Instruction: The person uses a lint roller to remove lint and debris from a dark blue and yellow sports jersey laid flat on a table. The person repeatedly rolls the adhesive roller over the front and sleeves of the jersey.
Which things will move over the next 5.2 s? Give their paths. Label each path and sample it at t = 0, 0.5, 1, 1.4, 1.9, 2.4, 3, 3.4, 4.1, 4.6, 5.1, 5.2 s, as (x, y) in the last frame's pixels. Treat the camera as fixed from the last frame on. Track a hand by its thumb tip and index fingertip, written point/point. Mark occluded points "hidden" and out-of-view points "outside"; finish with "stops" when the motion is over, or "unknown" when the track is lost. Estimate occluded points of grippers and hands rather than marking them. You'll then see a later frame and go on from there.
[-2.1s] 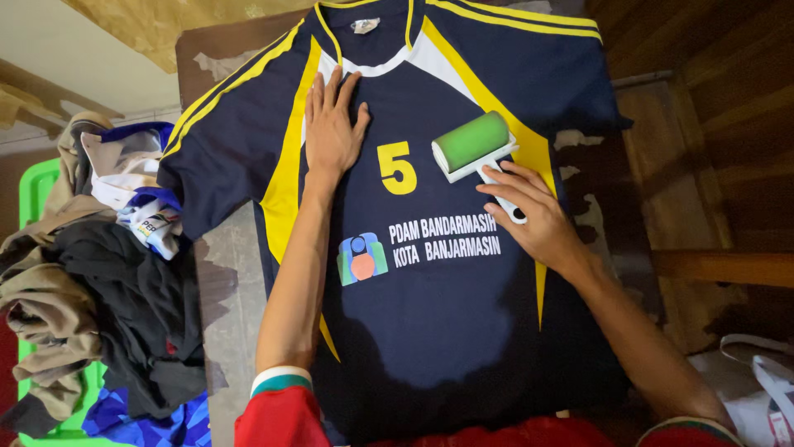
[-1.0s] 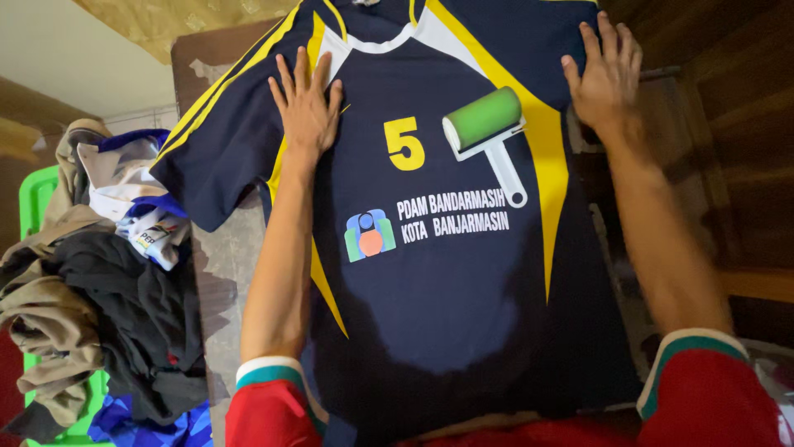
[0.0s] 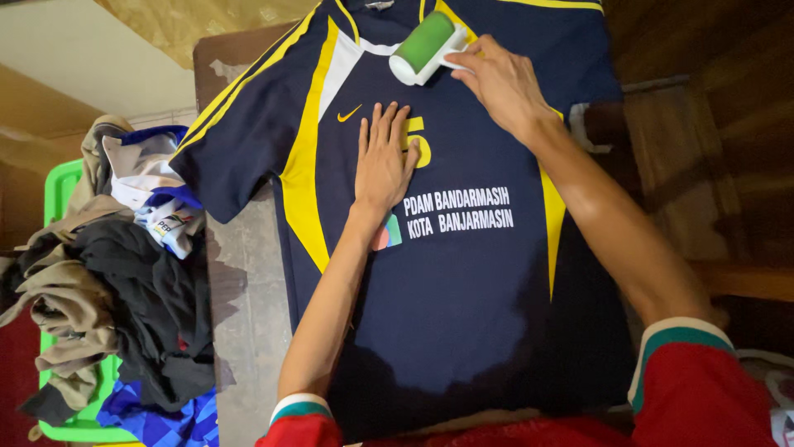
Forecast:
green and white lint roller: (428, 51) (479, 75) (557, 153) (552, 127) (526, 103) (537, 183) (580, 126) (596, 194) (623, 208) (616, 192) (597, 150) (605, 130)
left hand: (416, 141)/(404, 108) (421, 143)/(414, 113) (421, 141)/(414, 112) (442, 159)/(438, 122) (449, 167)/(448, 130) (451, 171)/(448, 134) (475, 176)/(478, 139) (485, 180)/(490, 145) (500, 184)/(502, 150) (506, 191)/(502, 150) (502, 192)/(499, 143) (502, 191)/(498, 143)
right hand: (456, 75)/(449, 58) (498, 109)/(493, 89) (561, 186)/(555, 162) (540, 146)/(543, 126) (502, 135)/(506, 113) (549, 236)/(508, 201) (576, 162)/(556, 136) (599, 232)/(570, 208) (599, 245)/(576, 211) (577, 187)/(592, 189) (582, 147)/(594, 153) (578, 139)/(591, 139)

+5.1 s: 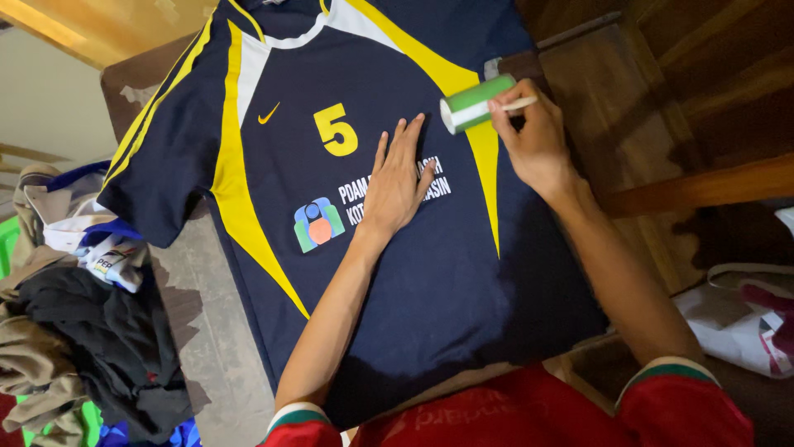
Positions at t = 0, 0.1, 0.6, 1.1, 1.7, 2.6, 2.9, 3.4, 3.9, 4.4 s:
green and white lint roller: (480, 104) (476, 84) (488, 107) (509, 161) (536, 199) (572, 313) (542, 320) (542, 328) (538, 242) (533, 144)
left hand: (433, 163)/(417, 117) (433, 163)/(417, 117) (436, 163)/(430, 129) (436, 164)/(438, 135) (479, 193)/(490, 166) (520, 254)/(535, 224) (491, 234)/(503, 200) (486, 231)/(493, 198) (472, 225)/(484, 190) (471, 204)/(476, 170)
right hand: (494, 104)/(505, 107) (487, 97)/(497, 94) (497, 121)/(508, 118) (521, 158)/(533, 160) (554, 202)/(561, 202) (570, 288)/(583, 287) (554, 299)/(564, 299) (541, 298)/(536, 299) (548, 208)/(542, 210) (542, 153)/(533, 144)

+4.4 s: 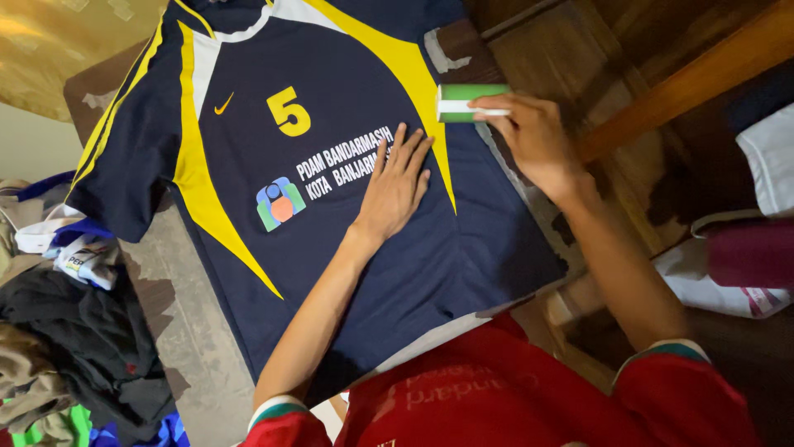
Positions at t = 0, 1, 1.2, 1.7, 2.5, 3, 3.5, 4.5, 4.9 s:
green and white lint roller: (474, 104) (484, 151) (487, 196) (507, 250) (432, 185) (399, 126) (403, 146) outside outside
left hand: (428, 173)/(429, 138) (428, 170)/(429, 135) (434, 174)/(442, 143) (465, 196)/(477, 162) (369, 172)/(364, 140) (325, 188)/(309, 157) (324, 197)/(306, 164) (278, 91)/(254, 64) (274, 90)/(249, 64)
right hand: (484, 112)/(475, 104) (495, 179)/(489, 165) (502, 214)/(491, 202) (529, 244)/(515, 239) (464, 197)/(457, 185) (426, 157)/(426, 150) (439, 167)/(441, 160) (258, 17)/(265, 9) (262, 5)/(267, 2)

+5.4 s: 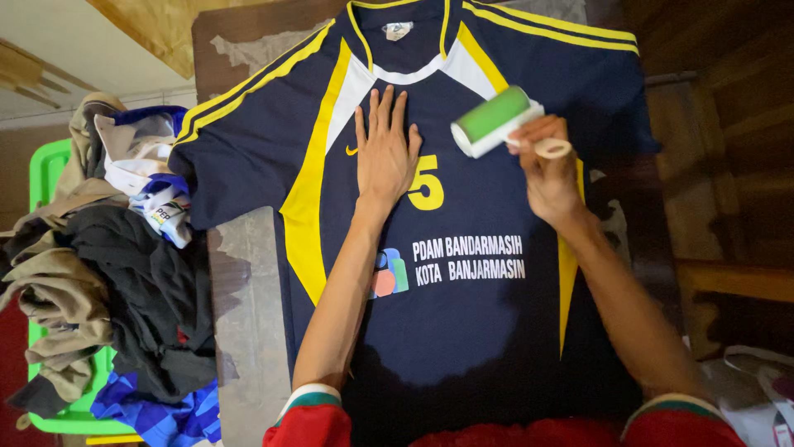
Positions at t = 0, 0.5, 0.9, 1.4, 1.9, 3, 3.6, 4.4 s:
green and white lint roller: (498, 124) (452, 70) (522, 165) (503, 139) (530, 186) (541, 245) (486, 134) (523, 248)
left hand: (414, 128)/(400, 94) (411, 127)/(397, 94) (413, 128)/(400, 93) (428, 146)/(425, 109) (444, 161)/(442, 125) (422, 161)/(414, 126) (421, 160)/(414, 123) (440, 177)/(447, 143)
right hand: (521, 138)/(523, 138) (467, 77)/(475, 79) (541, 176)/(547, 175) (515, 160)/(524, 155) (541, 205)/(546, 199) (551, 261)/(555, 258) (491, 132)/(503, 136) (526, 276)/(540, 273)

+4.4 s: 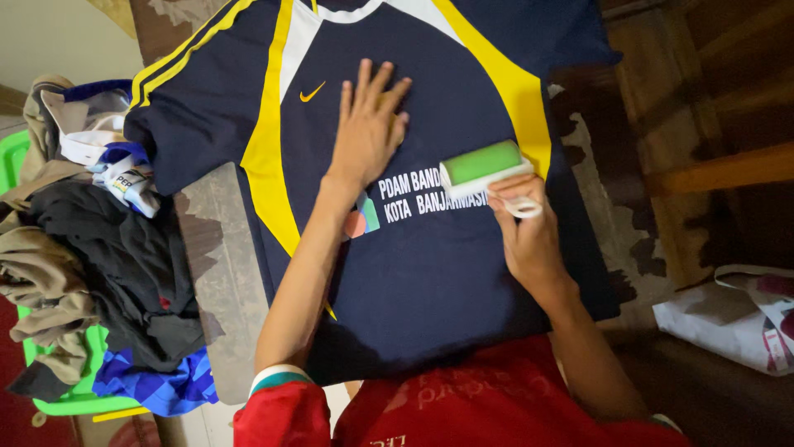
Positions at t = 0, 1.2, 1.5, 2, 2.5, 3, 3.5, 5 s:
green and white lint roller: (488, 173) (458, 184) (395, 204) (474, 172) (410, 78) outside (331, 7) outside
left hand: (404, 118)/(406, 80) (342, 190)/(347, 156) (338, 194)/(345, 161) (346, 181)/(349, 149) (349, 104)/(347, 70) (319, 50)/(297, 14) (276, 51)/(251, 23) (283, 62)/(281, 25)
right hand: (493, 200)/(506, 196) (502, 161)/(498, 171) (428, 182)/(432, 191) (491, 195)/(490, 187) (401, 116)/(405, 101) outside outside outside

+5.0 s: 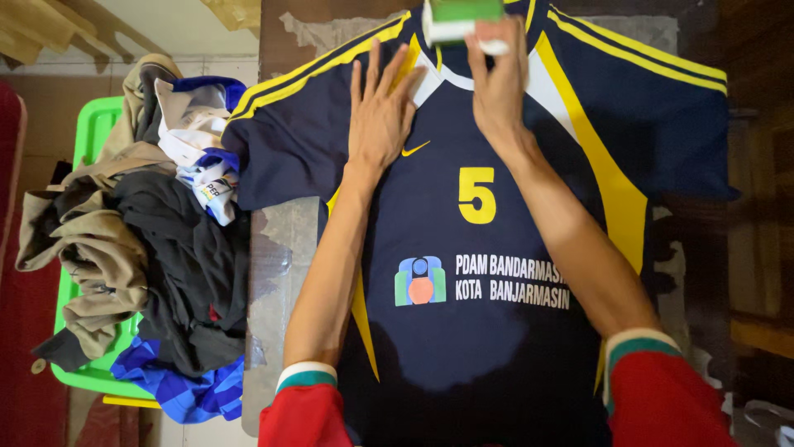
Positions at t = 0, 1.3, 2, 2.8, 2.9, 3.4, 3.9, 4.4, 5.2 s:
green and white lint roller: (466, 21) (511, 66) (531, 69) (503, 122) (503, 142) (531, 70) (531, 70) (531, 70) (554, 165)
dark blue and yellow jersey: (489, 253) (489, 253) (489, 253) (489, 253) (489, 253) (490, 239) (528, 188) (540, 186) (540, 186)
left hand: (409, 102)/(422, 66) (414, 94)/(426, 66) (408, 97)/(421, 68) (419, 99)/(425, 66) (423, 98)/(429, 65) (434, 108)/(430, 62) (465, 60)/(462, 16) (442, 64)/(453, 25) (469, 170)/(469, 131)
right hand: (470, 36)/(481, 35) (507, 95)/(521, 89) (527, 87)/(543, 86) (487, 177)/(500, 162) (493, 201)/(493, 181) (623, 132)/(666, 87) (675, 69)/(711, 29) (550, 112)/(570, 99) (547, 194)/(564, 180)

